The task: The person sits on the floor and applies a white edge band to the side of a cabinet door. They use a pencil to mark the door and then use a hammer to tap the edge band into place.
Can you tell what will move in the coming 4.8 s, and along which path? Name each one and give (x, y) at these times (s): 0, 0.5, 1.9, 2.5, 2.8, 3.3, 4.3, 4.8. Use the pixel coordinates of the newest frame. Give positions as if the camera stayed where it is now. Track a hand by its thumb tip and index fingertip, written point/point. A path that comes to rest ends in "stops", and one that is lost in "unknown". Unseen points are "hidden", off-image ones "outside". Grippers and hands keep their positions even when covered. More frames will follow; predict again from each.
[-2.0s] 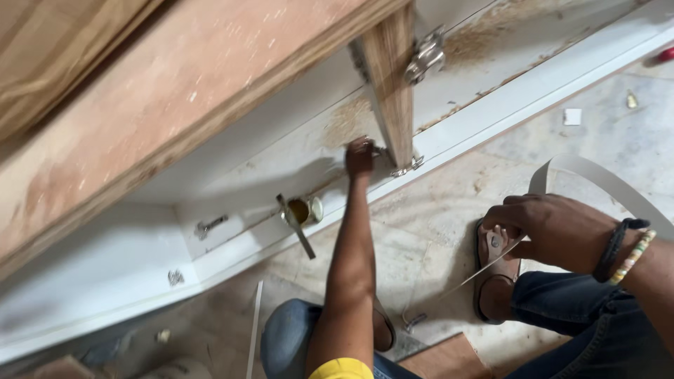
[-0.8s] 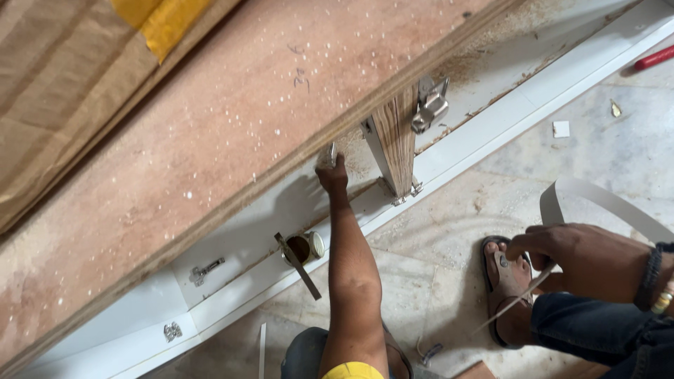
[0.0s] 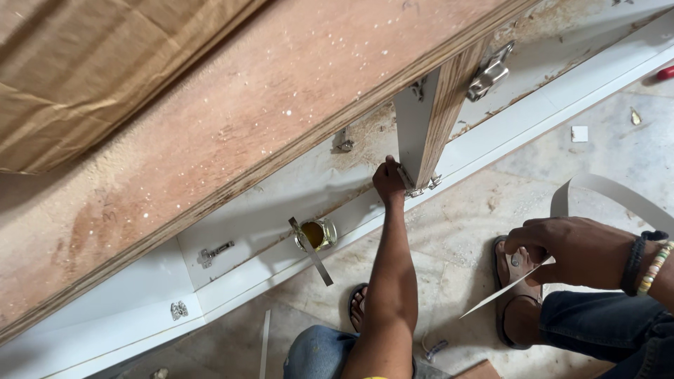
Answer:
white edge band strip: (577, 183) (576, 186) hidden (463, 235) (452, 246) (454, 232) (443, 244) (438, 253)
metal cabinet hinge: (406, 181) (410, 183) (388, 166) (388, 173) (388, 177) (388, 185) stops
metal cabinet hinge: (490, 73) (490, 73) (490, 73) (490, 73) (490, 73) (476, 62) (480, 81) (483, 91)
left hand: (387, 145)/(399, 161) (384, 150)/(396, 167) (388, 138)/(378, 139) (410, 190)/(422, 173) (413, 186)/(428, 197) (372, 177)/(388, 189) (323, 199)/(339, 218) (333, 206)/(347, 222)
right hand: (530, 284)/(499, 249) (533, 285)/(504, 246) (501, 224)/(497, 191) (417, 226)/(421, 191) (414, 211)/(430, 192) (437, 77)/(471, 49) (450, 200)/(453, 184) (421, 190)/(427, 165)

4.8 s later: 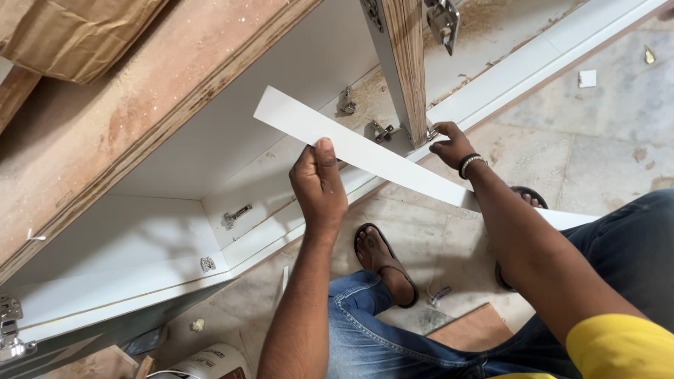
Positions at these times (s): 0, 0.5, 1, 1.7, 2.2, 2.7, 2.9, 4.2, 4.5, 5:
white edge band strip: (421, 181) (431, 163) (439, 150) (429, 128) (450, 145) (450, 144) (448, 145) (446, 127) (436, 118) (436, 124)
left hand: (324, 142)/(340, 160) (358, 120)/(371, 134) (397, 81)/(392, 92) (394, 39)/(379, 42) (396, 35)/(385, 43) (392, 33)/(384, 39) (393, 29)/(382, 35) (384, 11)/outside (384, 12)/outside (385, 3)/outside
right hand: (424, 143)/(430, 119) (430, 163)/(428, 156) (432, 126)/(420, 133) (401, 116)/(416, 105) (396, 104)/(424, 78) (393, 100)/(421, 78) (393, 100)/(422, 73) outside outside outside

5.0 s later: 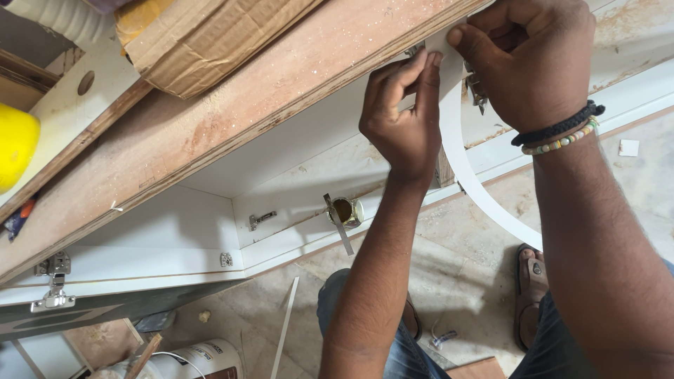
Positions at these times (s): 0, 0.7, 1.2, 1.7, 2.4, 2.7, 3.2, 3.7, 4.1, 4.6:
white edge band strip: (463, 174) (467, 180) (472, 172) (473, 175) (461, 207) (458, 207) (465, 182) (461, 173) (453, 173) (449, 170)
left hand: (433, 64)/(426, 57) (436, 54)/(427, 58) (430, 48)/(420, 47) (432, 46)/(418, 49) (415, 48)/(411, 77) (419, 54)/(408, 52) (416, 51)/(403, 60) (415, 63)/(392, 64) (413, 71)/(382, 55) (424, 91)/(426, 94)
right hand: (462, 31)/(472, 38) (459, 17)/(470, 27) (450, 16)/(469, 39) (482, 6)/(486, 29) (457, 217)/(468, 220) (446, 222)/(458, 219) (448, 199)/(464, 203) (442, 187)/(459, 192) (437, 186)/(457, 175) (433, 188)/(451, 189)

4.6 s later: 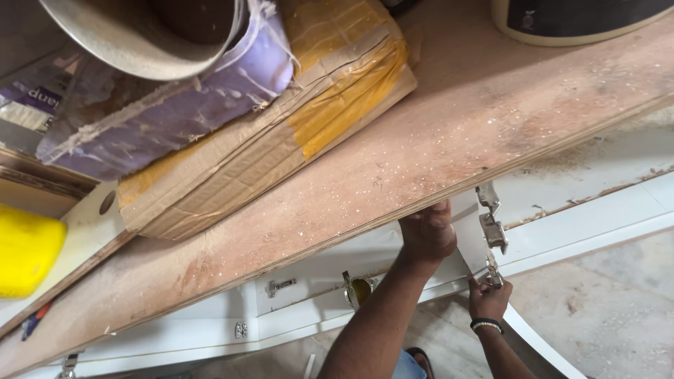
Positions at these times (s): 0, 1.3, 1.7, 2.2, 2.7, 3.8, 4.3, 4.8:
white edge band strip: (479, 263) (480, 249) (481, 250) (481, 244) (480, 241) (466, 272) (466, 274) (464, 287)
left hand: (441, 197)/(444, 196) (498, 231)/(438, 160) (499, 227)/(444, 164) (499, 231)/(441, 165) (499, 234)/(448, 169) (493, 233)/(448, 166) (496, 230)/(445, 164) (503, 219)/(447, 167)
right hand: (464, 272)/(486, 273) (469, 265)/(493, 261) (470, 274)/(495, 267) (471, 269)/(498, 272) (467, 269)/(493, 271) (440, 178)/(491, 166) (440, 176)/(485, 170) (436, 180)/(475, 174)

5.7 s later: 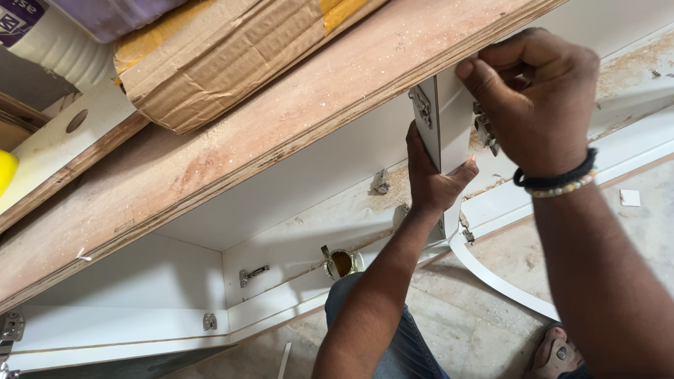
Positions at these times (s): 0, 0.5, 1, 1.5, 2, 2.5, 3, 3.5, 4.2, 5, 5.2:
white edge band strip: (455, 153) (455, 150) (454, 151) (454, 150) (453, 151) (453, 151) (455, 156) (454, 196) (423, 207) stops
left hand: (473, 161)/(424, 116) (470, 158)/(427, 116) (470, 158)/(425, 115) (471, 156)/(425, 111) (472, 154)/(426, 114) (472, 154)/(426, 117) (476, 155)/(429, 115) (472, 156)/(423, 121) (437, 162)/(390, 130) (423, 159)/(396, 131) (431, 160)/(400, 131)
right hand: (467, 62)/(476, 69) (461, 58)/(478, 65) (464, 62)/(481, 71) (470, 63)/(480, 54) (452, 63)/(467, 59) (437, 69)/(436, 51) (445, 73)/(453, 73) (611, 108)/(588, 126) (443, 256)/(466, 259) (453, 274)/(473, 287) (459, 278)/(482, 292)

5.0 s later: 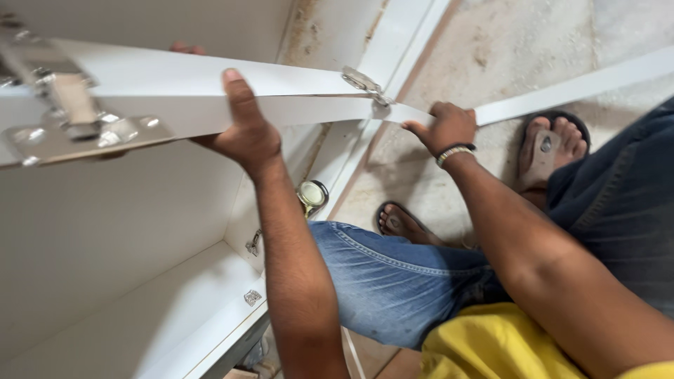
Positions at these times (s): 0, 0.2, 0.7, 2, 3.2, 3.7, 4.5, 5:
white edge band strip: (305, 109) (303, 107) (306, 103) (207, 121) (97, 36) (89, 21) (79, 27) (156, 71)
left hand: (231, 75)/(170, 65) (236, 72)/(173, 63) (245, 70)/(180, 56) (231, 83)/(172, 67) (236, 50)/(147, 30) (257, 53)/(144, 47) (217, 98)/(156, 46) (219, 97)/(167, 42)
right hand: (403, 126)/(432, 121) (408, 131)/(440, 124) (406, 105)/(413, 111) (415, 98)/(427, 98) (49, 112)/outside (27, 107)/outside outside outside

